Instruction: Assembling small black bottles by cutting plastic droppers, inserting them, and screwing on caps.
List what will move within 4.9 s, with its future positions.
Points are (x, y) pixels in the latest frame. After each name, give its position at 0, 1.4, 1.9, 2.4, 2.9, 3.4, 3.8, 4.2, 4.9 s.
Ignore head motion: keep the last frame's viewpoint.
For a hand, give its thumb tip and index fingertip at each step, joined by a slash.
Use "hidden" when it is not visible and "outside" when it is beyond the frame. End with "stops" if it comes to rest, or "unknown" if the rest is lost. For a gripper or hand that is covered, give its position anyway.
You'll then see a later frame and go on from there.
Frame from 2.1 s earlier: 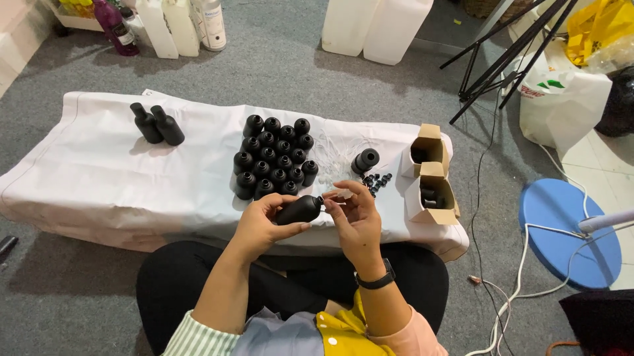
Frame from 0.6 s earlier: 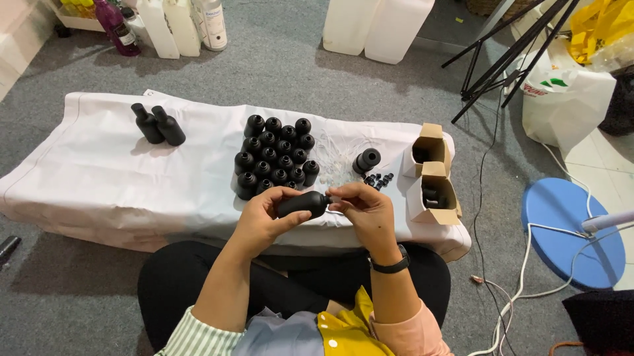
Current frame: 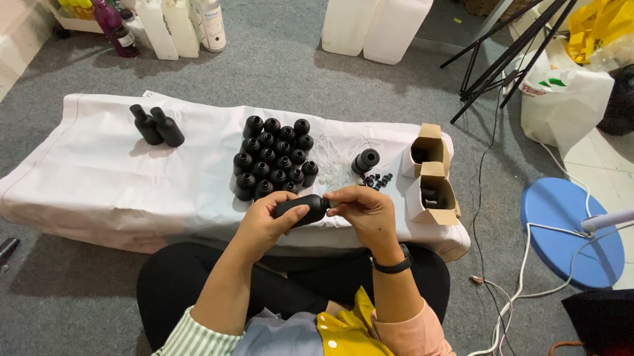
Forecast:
small black bottle: (302, 210) (306, 217) (312, 219) (308, 208) (311, 206) (321, 208) (321, 210) (323, 213) (322, 217)
clear plastic dropper insert: (331, 204) (329, 207) (322, 196) (315, 187) (309, 181) (313, 185) (314, 185) (317, 187) (316, 190)
left hand: (305, 210)/(303, 207) (304, 206)/(310, 220) (327, 225)/(326, 197) (312, 202)/(316, 188) (296, 192)/(311, 179) (320, 195)/(315, 172) (320, 188)/(318, 182) (319, 181)/(323, 179) (316, 176)/(322, 178)
right hand: (331, 206)/(331, 194) (332, 205)/(326, 198) (325, 201)/(330, 208) (337, 196)/(329, 201) (308, 222)/(318, 201) (310, 227)/(333, 205) (311, 227)/(335, 208) (312, 228)/(338, 212) (309, 233)/(339, 216)

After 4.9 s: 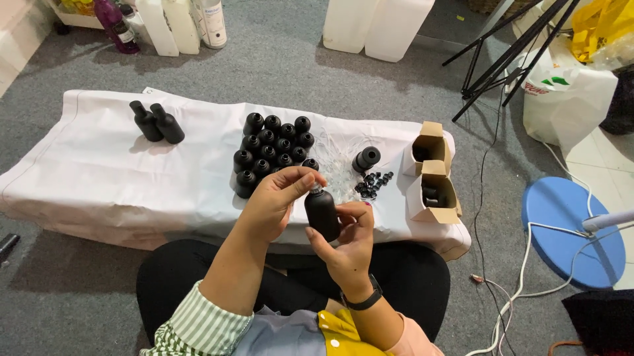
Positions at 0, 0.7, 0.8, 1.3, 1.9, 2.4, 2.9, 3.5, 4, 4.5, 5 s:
small black bottle: (322, 215) (324, 218) (325, 219) (327, 212) (305, 198) (296, 186) (284, 186) (288, 183) (291, 188) (303, 183) (304, 196)
clear plastic dropper insert: (316, 187) (324, 190) (324, 190) (327, 181) (302, 173) (302, 161) (292, 159) (299, 158) (301, 164) (311, 159) (317, 171)
small black cap: hidden hidden hidden hidden hidden hidden hidden hidden (415, 148) (400, 143) (356, 172)
left hand: (316, 174)/(322, 175) (321, 183)/(328, 183) (322, 184)/(327, 185) (320, 175)/(338, 181) (288, 165)/(304, 170) (282, 162)/(309, 158) (272, 157)/(299, 152) (280, 162)/(303, 151) (284, 167)/(306, 157) (299, 174)/(309, 156) (304, 183)/(313, 169)
right hand: (309, 230)/(340, 213) (296, 237)/(323, 198) (303, 233)/(323, 200) (301, 232)/(338, 197) (315, 215)/(319, 199) (429, 147)/(422, 147) (425, 151)/(424, 150) (420, 155)/(417, 148) (416, 157)/(415, 150) (405, 145)/(405, 136) (368, 172)/(358, 160)

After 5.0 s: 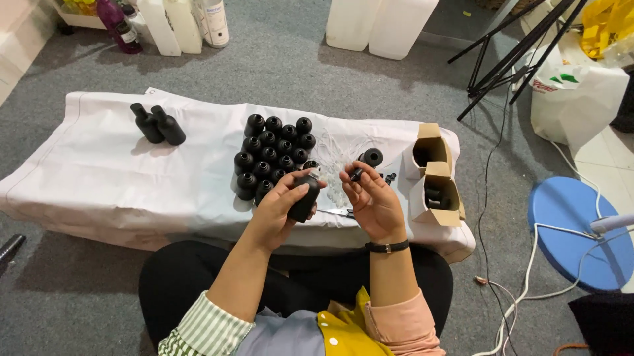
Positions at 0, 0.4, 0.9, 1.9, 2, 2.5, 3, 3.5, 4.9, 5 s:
clear plastic dropper insert: (316, 173) (319, 183) (315, 179) (327, 195) (328, 198) (327, 198) (326, 200) (327, 206) (339, 193) (340, 195)
small black cap: (356, 174) (351, 181) (355, 187) (342, 194) (343, 196) (341, 197) (339, 200) (336, 206) (349, 191) (351, 194)
left hand: (302, 186)/(311, 171) (307, 193)/(316, 175) (304, 192)/(314, 172) (320, 219)/(319, 188) (320, 224)/(318, 193) (322, 207)/(319, 192) (322, 212)/(319, 195) (325, 219)/(320, 200) (323, 220)/(318, 181) (323, 219)/(319, 181)
right hand: (368, 174)/(358, 161) (364, 181)/(353, 178) (369, 177)/(358, 189) (329, 201)/(331, 190) (329, 201)/(329, 192) (329, 201)/(334, 186) (335, 208)/(335, 191) (337, 208)/(334, 198) (350, 196)/(351, 182) (351, 195)/(352, 183)

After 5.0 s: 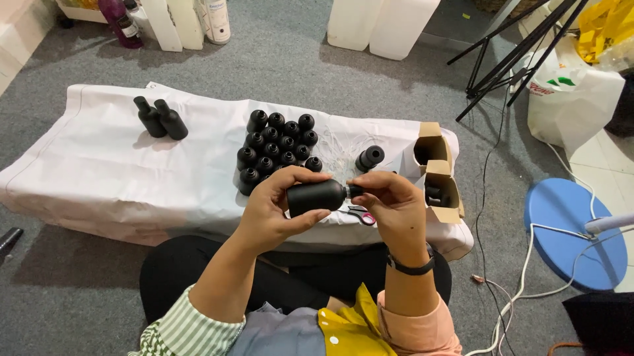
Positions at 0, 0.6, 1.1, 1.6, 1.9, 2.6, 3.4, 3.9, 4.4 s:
small black bottle: (315, 198) (311, 202) (309, 198) (304, 198) (311, 215) (313, 217) (315, 217) (311, 219) (307, 220)
clear plastic dropper insert: (347, 191) (346, 199) (341, 194) (331, 201) hidden hidden hidden hidden hidden
small black cap: (356, 191) (354, 199) (351, 194) (338, 201) (338, 197) (339, 197) (333, 187) (330, 187) (328, 190)
left hand: (330, 215)/(325, 177) (325, 215)/(324, 182) (323, 211)/(320, 179) (327, 217)/(323, 188) (323, 195)/(327, 199) (330, 199)/(333, 197) (320, 183)/(328, 191) (305, 184)/(328, 202) (309, 181)/(332, 186)
right hand: (356, 192)/(358, 180) (355, 196)/(357, 191) (354, 200)/(360, 184) (339, 201)/(342, 193) (341, 198)/(341, 188) (336, 201)/(336, 190) (335, 189)/(333, 177) (336, 182)/(329, 175) (329, 187)/(328, 182)

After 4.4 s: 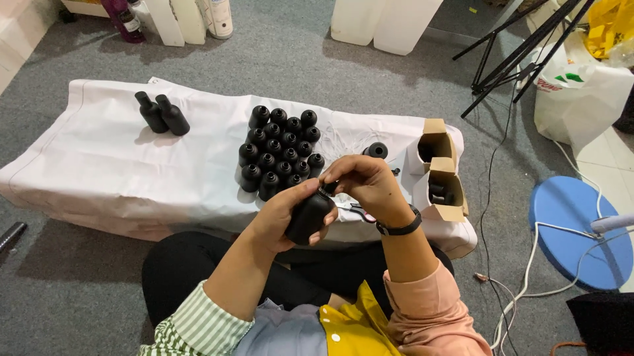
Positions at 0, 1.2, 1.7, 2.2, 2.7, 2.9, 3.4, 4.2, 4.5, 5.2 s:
small black bottle: (308, 218) (317, 205) (309, 202) (312, 208) (306, 208) (299, 208) (308, 201) (309, 201) (309, 203) (291, 199)
small black cap: (330, 187) (337, 193) (333, 193) (329, 192) (322, 187) (317, 185) (328, 182) (325, 194) hidden hidden
black cylindrical capping tool: (375, 152) (375, 152) (375, 152) (375, 152) (375, 152) (372, 153) (382, 162) (361, 185) (357, 190) (349, 199)
left hand: (310, 178)/(334, 183) (338, 219)/(322, 191) (333, 193)/(323, 195) (327, 191)/(326, 196) (318, 186)/(318, 190) (311, 183)/(314, 190) (325, 187)/(321, 187) (327, 206)/(323, 197) (328, 211)/(316, 196) (302, 223)/(305, 192)
right hand: (331, 184)/(330, 179) (343, 189)/(339, 183) (335, 191)/(333, 185) (331, 192)/(327, 184) (364, 154)/(373, 121) (371, 162)/(369, 141) (402, 148)/(393, 161) (376, 169)/(370, 164) (371, 173)/(365, 168) (346, 217)/(354, 182)

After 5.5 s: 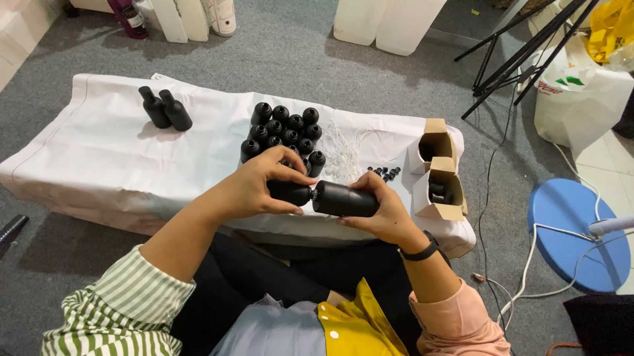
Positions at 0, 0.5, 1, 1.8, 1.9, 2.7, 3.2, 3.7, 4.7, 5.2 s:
small black bottle: (288, 192) (299, 185) (302, 193) (302, 195) (303, 194) (305, 178) (301, 176) (295, 180) (325, 198) (329, 199)
black cylindrical capping tool: (346, 200) (346, 197) (342, 199) (343, 196) (343, 196) (345, 193) (329, 195) (322, 199) (381, 171) (376, 171)
left hand: (301, 216)/(309, 184) (314, 211)/(310, 179) (309, 210)/(310, 183) (314, 212)/(313, 184) (314, 212)/(314, 185) (316, 196)/(300, 164) (293, 146)/(294, 152) (289, 152)/(288, 154) (340, 213)/(335, 190) (343, 210)/(337, 191)
right hand: (339, 222)/(351, 190) (338, 216)/(341, 188) (345, 212)/(346, 190) (353, 206)/(348, 182) (353, 208)/(347, 183) (346, 211)/(351, 183) (320, 210)/(333, 185) (314, 219)/(325, 187) (394, 160)/(384, 148) (423, 163)/(380, 147)

